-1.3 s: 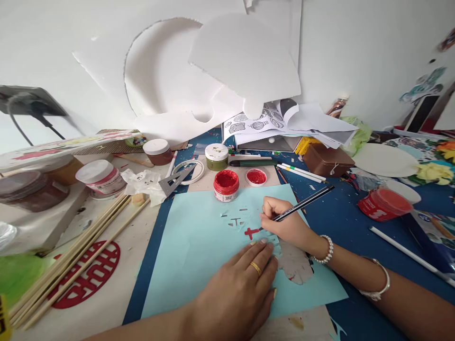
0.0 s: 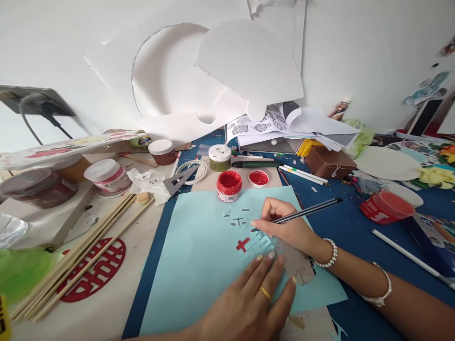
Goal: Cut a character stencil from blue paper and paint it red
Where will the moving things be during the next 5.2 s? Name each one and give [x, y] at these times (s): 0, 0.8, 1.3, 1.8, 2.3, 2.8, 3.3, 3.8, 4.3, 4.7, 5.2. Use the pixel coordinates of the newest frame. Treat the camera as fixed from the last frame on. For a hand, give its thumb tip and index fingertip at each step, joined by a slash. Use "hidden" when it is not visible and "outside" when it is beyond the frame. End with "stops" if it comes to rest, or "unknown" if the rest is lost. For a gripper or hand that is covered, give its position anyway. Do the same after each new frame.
thin black paintbrush: [296, 215] [293, 217] [293, 219] [293, 222] [293, 222] [296, 218] [295, 219] [294, 219] [294, 220] [294, 220] [308, 204]
left hand: [285, 308]/[294, 283] [279, 303]/[286, 278] stops
right hand: [255, 222]/[271, 224] [257, 223]/[272, 227] [255, 226]/[270, 229] [254, 231]/[269, 231] [253, 231]/[268, 232] [258, 225]/[273, 227] [257, 225]/[271, 228] [254, 226]/[268, 229] [252, 228]/[267, 229] [254, 228]/[267, 229] [261, 202]/[274, 207]

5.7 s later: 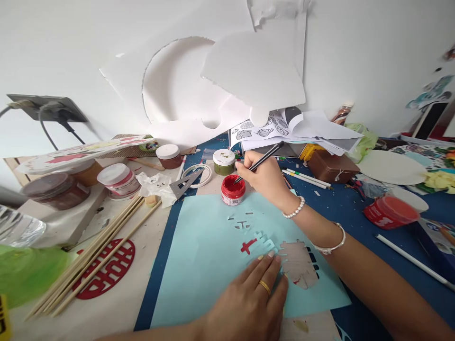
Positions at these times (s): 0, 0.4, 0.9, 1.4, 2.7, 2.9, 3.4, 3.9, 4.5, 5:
thin black paintbrush: [259, 163] [246, 167] [248, 166] [274, 152] [292, 216] [295, 215] [295, 216] stops
left hand: [283, 305]/[288, 279] [282, 301]/[287, 279] [282, 301]/[286, 279] [286, 307]/[289, 274] [289, 315]/[291, 271] [290, 314]/[291, 270] [288, 314]/[291, 271] [289, 314]/[292, 271] [280, 312]/[290, 271] [282, 312]/[290, 270]
right hand: [238, 166]/[253, 173] [234, 170]/[244, 176] [234, 169]/[244, 175] [243, 156]/[258, 167] [260, 222]/[278, 228] [262, 221]/[278, 227] [261, 222]/[277, 228] stops

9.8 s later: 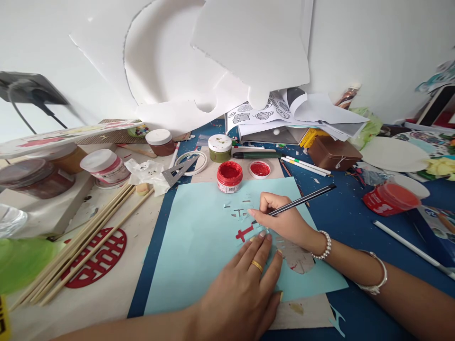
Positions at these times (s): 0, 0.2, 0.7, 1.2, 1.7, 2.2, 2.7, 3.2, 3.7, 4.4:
thin black paintbrush: [293, 204] [295, 203] [278, 154] [239, 156] [288, 150] [297, 189] [291, 199] stops
right hand: [252, 212]/[270, 217] [251, 211]/[270, 216] [239, 157]/[255, 164] [225, 162]/[236, 165] [244, 155]/[262, 164] [263, 185]/[262, 198] [255, 206]/[274, 214] [255, 210]/[272, 215] stops

